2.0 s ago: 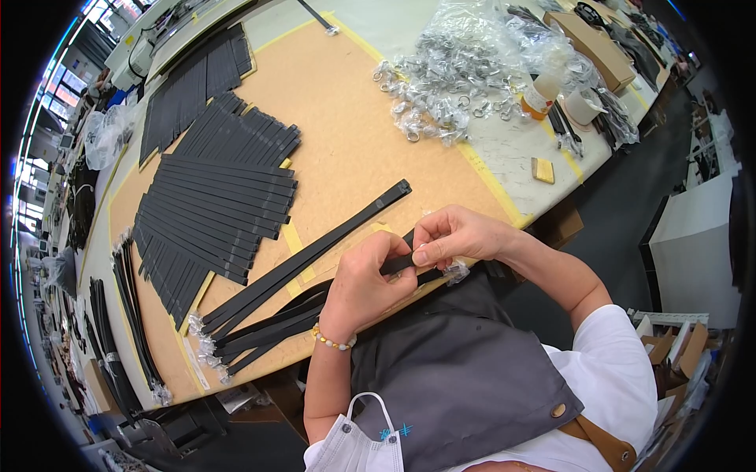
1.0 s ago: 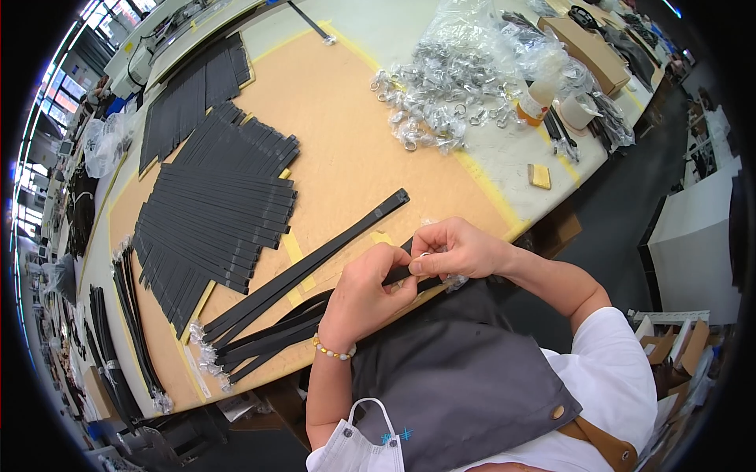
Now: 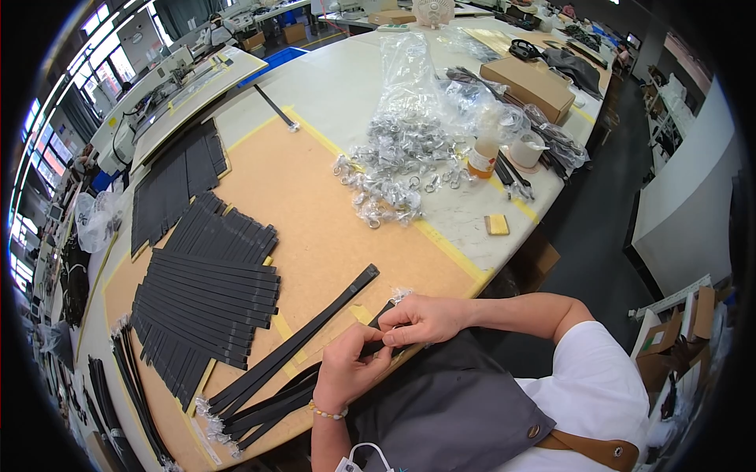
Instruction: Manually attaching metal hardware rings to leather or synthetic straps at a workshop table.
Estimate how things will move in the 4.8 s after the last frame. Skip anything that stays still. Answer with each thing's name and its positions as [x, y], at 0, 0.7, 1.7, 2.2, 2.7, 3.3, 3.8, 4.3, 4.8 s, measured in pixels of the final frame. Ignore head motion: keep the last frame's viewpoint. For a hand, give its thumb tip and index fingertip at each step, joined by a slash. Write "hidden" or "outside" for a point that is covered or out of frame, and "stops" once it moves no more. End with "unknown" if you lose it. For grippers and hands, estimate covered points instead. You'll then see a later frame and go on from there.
black strap with clasps: [297, 341] [297, 341] [295, 341] [289, 344] [291, 346] [298, 354] [303, 364] [304, 370] [307, 372]
plastic-wrapped metal clasp: hidden hidden [398, 213] [400, 236] [386, 261] [370, 302] [377, 317] [390, 325] [394, 317]
left hand: [389, 346]/[380, 339] [387, 344]/[379, 333] [355, 290]/[346, 283] [349, 282]/[338, 278] [356, 300]/[347, 289] [366, 315]/[358, 301] [373, 327]/[364, 318] [385, 340]/[380, 329] [385, 338]/[375, 325]
right hand: [387, 343]/[401, 344] [393, 343]/[404, 332] [398, 225]/[397, 215] [402, 243]/[399, 242] [385, 267]/[376, 262] [379, 284]/[364, 290] [388, 303]/[377, 303] [389, 332]/[383, 327] [386, 332]/[388, 331]

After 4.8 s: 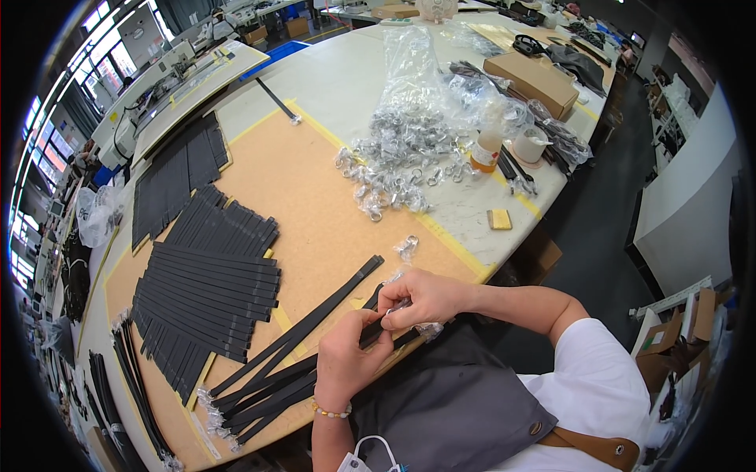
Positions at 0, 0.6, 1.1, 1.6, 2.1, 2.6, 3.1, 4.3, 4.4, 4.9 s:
left hand: [385, 330]/[375, 317] [383, 327]/[373, 317] [382, 323]/[371, 318] [384, 321]/[373, 315] [387, 328]/[374, 321] [387, 333]/[376, 326] [387, 335]/[377, 327] [391, 336]/[380, 328] stops

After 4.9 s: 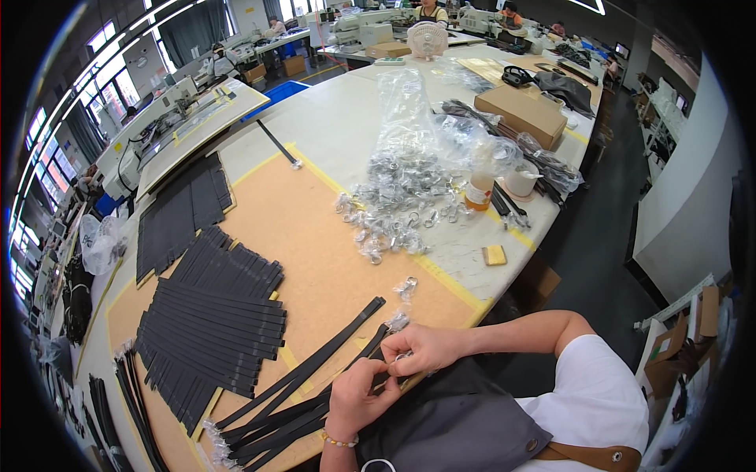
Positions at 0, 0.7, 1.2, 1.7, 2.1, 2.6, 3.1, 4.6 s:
black strap with clasps: [308, 408] [306, 409] [310, 398] [313, 400] [316, 400] [315, 390] [315, 390] hidden
black strap with clasps: [306, 366] [306, 366] [306, 366] [306, 366] [306, 366] [312, 364] [304, 368] [287, 400]
plastic-wrapped metal clasp: [400, 356] [398, 347] [396, 340] [399, 344] [405, 339] [413, 333] [413, 333] hidden
plastic-wrapped metal clasp: [406, 288] [406, 288] [406, 288] [406, 288] [406, 288] [413, 289] [412, 286] [397, 312]
left hand: [394, 377]/[384, 369] [397, 380]/[384, 367] [379, 368]/[362, 357] [383, 370]/[367, 360] [393, 369]/[379, 362] [370, 335]/[358, 328] [361, 315]/[351, 313] [371, 342]/[362, 331]
right hand: [391, 370]/[399, 367] [387, 377]/[398, 381] [390, 348]/[390, 354] [393, 349]/[395, 356] [396, 362]/[402, 360] [406, 296]/[414, 288] [414, 294]/[411, 283] [401, 315]/[399, 303]

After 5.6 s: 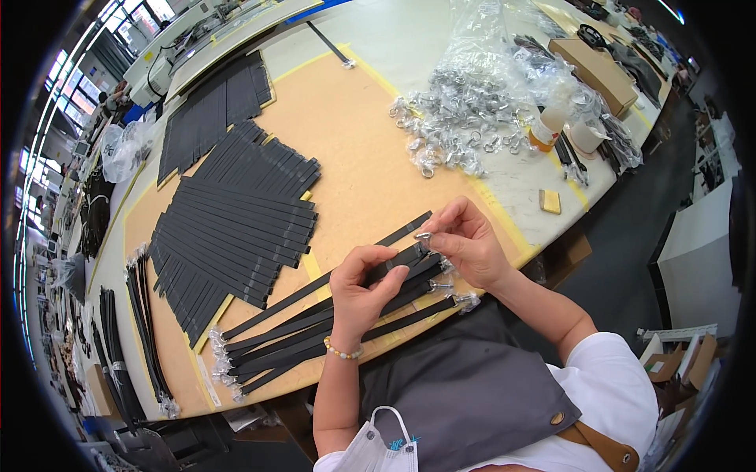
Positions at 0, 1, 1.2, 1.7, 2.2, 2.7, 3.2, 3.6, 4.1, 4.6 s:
plastic-wrapped metal clasp: [426, 237] [426, 248] [426, 256] [424, 261] [420, 274] [439, 272] [437, 263] [436, 261] [435, 262] [437, 267]
left hand: [401, 270]/[390, 254] [404, 270]/[390, 257] [406, 273]/[394, 260] [411, 275]/[400, 262] [412, 283]/[405, 269] [421, 290]/[418, 280] [422, 285]/[412, 269] [420, 282]/[411, 268] [420, 282]/[411, 268] [418, 288]/[417, 263]
right hand: [436, 239]/[443, 221] [422, 264]/[436, 249] [420, 277]/[435, 258] [428, 268]/[417, 246] [433, 264]/[417, 257] [432, 290]/[423, 283] [424, 273]/[427, 277] [423, 271]/[428, 275] [422, 274]/[429, 277] [420, 277]/[425, 274]

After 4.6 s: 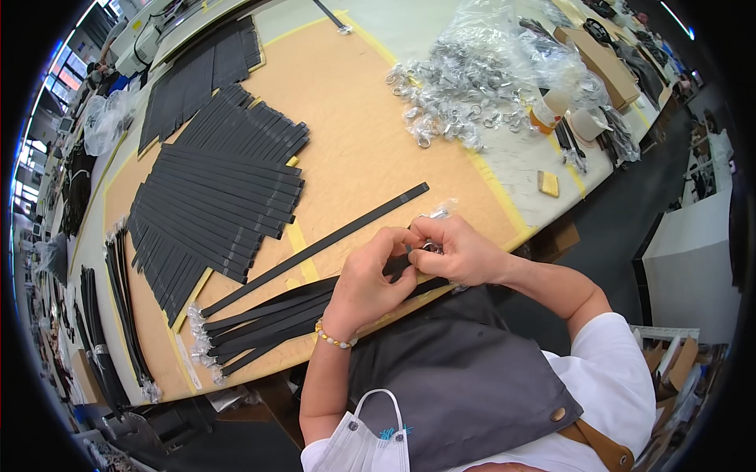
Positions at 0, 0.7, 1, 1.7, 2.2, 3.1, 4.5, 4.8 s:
plastic-wrapped metal clasp: [431, 247] [444, 240] [449, 238] [449, 238] hidden hidden hidden hidden
plastic-wrapped metal clasp: hidden hidden hidden [427, 169] [458, 137] [453, 161] [426, 223] [434, 221]
left hand: [411, 268]/[412, 241] [404, 268]/[404, 252] [403, 253]/[403, 239] [402, 204]/[392, 197] [397, 197]/[385, 185] [392, 205]/[383, 191] [414, 235]/[412, 219] [415, 234]/[416, 220]
right hand: [414, 256]/[418, 253] [408, 263]/[420, 263] [416, 199]/[423, 200] [430, 166]/[419, 160] [470, 137]/[461, 130] [455, 164]/[444, 147] [436, 217]/[421, 212] [417, 234]/[417, 230]

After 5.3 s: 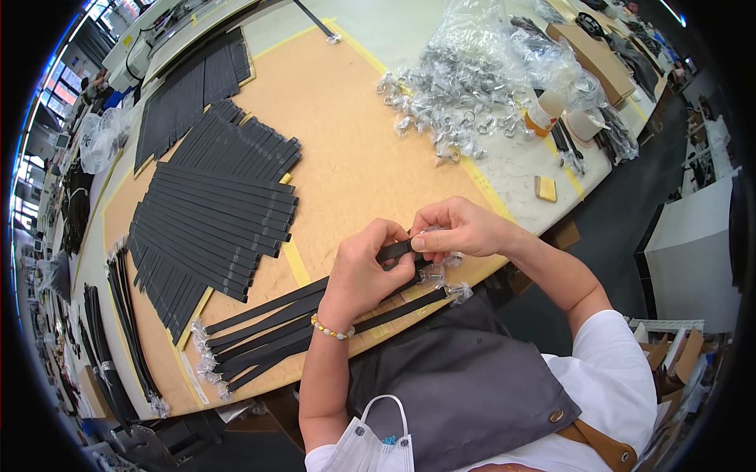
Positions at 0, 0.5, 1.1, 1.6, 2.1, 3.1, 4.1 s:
bundle of black straps with clasps: [325, 319] [325, 319] [325, 319] [325, 319] [325, 319] [300, 320] [204, 330]
left hand: [410, 255]/[400, 239] [410, 255]/[401, 241] [410, 255]/[403, 242] [405, 259]/[401, 232] [403, 260]/[411, 232] [345, 322]/[317, 304] [199, 402]/[190, 400]
right hand: [413, 242]/[414, 246] [413, 243]/[418, 247] [413, 245]/[417, 249] [410, 242]/[414, 251] [416, 246]/[421, 252] [398, 284]/[384, 261] [197, 266]/[188, 246]

